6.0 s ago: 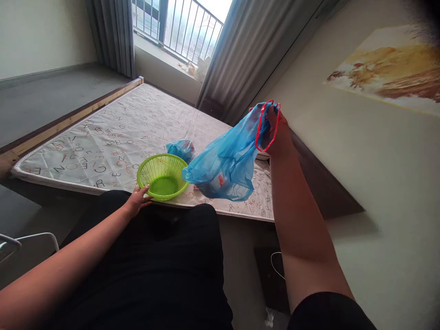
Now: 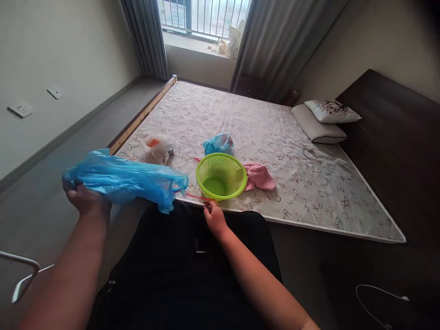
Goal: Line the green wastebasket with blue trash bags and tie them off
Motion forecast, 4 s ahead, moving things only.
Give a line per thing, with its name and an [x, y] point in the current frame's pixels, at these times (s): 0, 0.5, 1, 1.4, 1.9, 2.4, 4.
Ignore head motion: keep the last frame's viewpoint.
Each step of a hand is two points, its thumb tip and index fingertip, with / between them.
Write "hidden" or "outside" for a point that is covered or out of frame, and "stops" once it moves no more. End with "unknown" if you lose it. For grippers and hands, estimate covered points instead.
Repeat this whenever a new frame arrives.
blue drawstring trash bag: [125, 179] [181, 180] stops
right hand: [204, 208]/[201, 203] [210, 217]/[210, 217] [210, 217]/[210, 215] [210, 218]/[210, 216] [210, 218]/[210, 216] [249, 182]/[257, 175] [259, 174]/[260, 171]

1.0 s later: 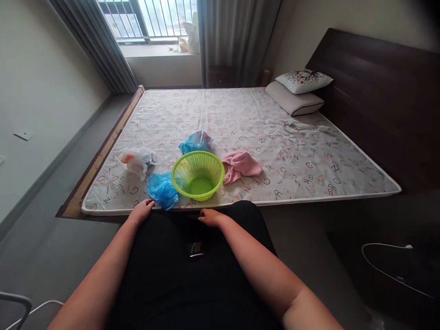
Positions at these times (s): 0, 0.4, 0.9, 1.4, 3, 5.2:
green plastic wastebasket: [198, 176] [198, 176] [198, 176] [198, 176] [198, 176] [232, 173]
pink cloth: [241, 166] [241, 166] [241, 166] [241, 166] [235, 165] [268, 181]
left hand: [154, 202]/[155, 202] [153, 201]/[154, 202] [154, 202]/[155, 203] [152, 201]/[154, 201] [155, 196]/[153, 191] [216, 180]/[214, 178]
right hand: [199, 219]/[200, 217] [199, 220]/[200, 218] [199, 220]/[200, 218] [233, 174]/[240, 165] [240, 163]/[241, 160] [248, 192]/[252, 190]

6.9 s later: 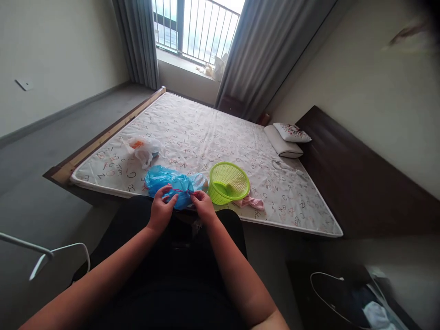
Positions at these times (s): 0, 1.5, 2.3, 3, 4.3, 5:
left hand: [179, 195]/[174, 188] [188, 211]/[187, 209] [185, 210]/[185, 210] [189, 212]/[192, 214] [189, 212]/[190, 215] [182, 208]/[181, 212]
right hand: [189, 196]/[191, 197] [191, 210]/[191, 212] [197, 205]/[197, 205] [194, 207]/[196, 207] [197, 206]/[196, 199] [198, 207]/[199, 197]

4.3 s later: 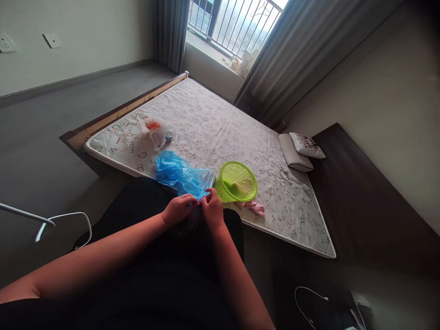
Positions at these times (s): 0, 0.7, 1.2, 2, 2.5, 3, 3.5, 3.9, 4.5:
blue drawstring trash bag: [198, 182] [198, 183] [198, 182] [199, 183] [199, 182] [198, 187] [199, 183] [198, 187] [195, 192]
left hand: [197, 203]/[196, 205] [189, 197]/[188, 200] [196, 201]/[196, 202] [190, 201]/[195, 198] [199, 210]/[200, 208] [181, 192]/[182, 190] [199, 207]/[198, 205] [189, 189]/[188, 193] [182, 182]/[182, 186]
right hand: [205, 198]/[205, 191] [206, 200]/[207, 190] [209, 199]/[208, 191] [212, 199]/[213, 189] [211, 198]/[211, 190] [220, 196]/[223, 191] [212, 197]/[211, 193] [220, 199]/[218, 193] [226, 193]/[223, 194]

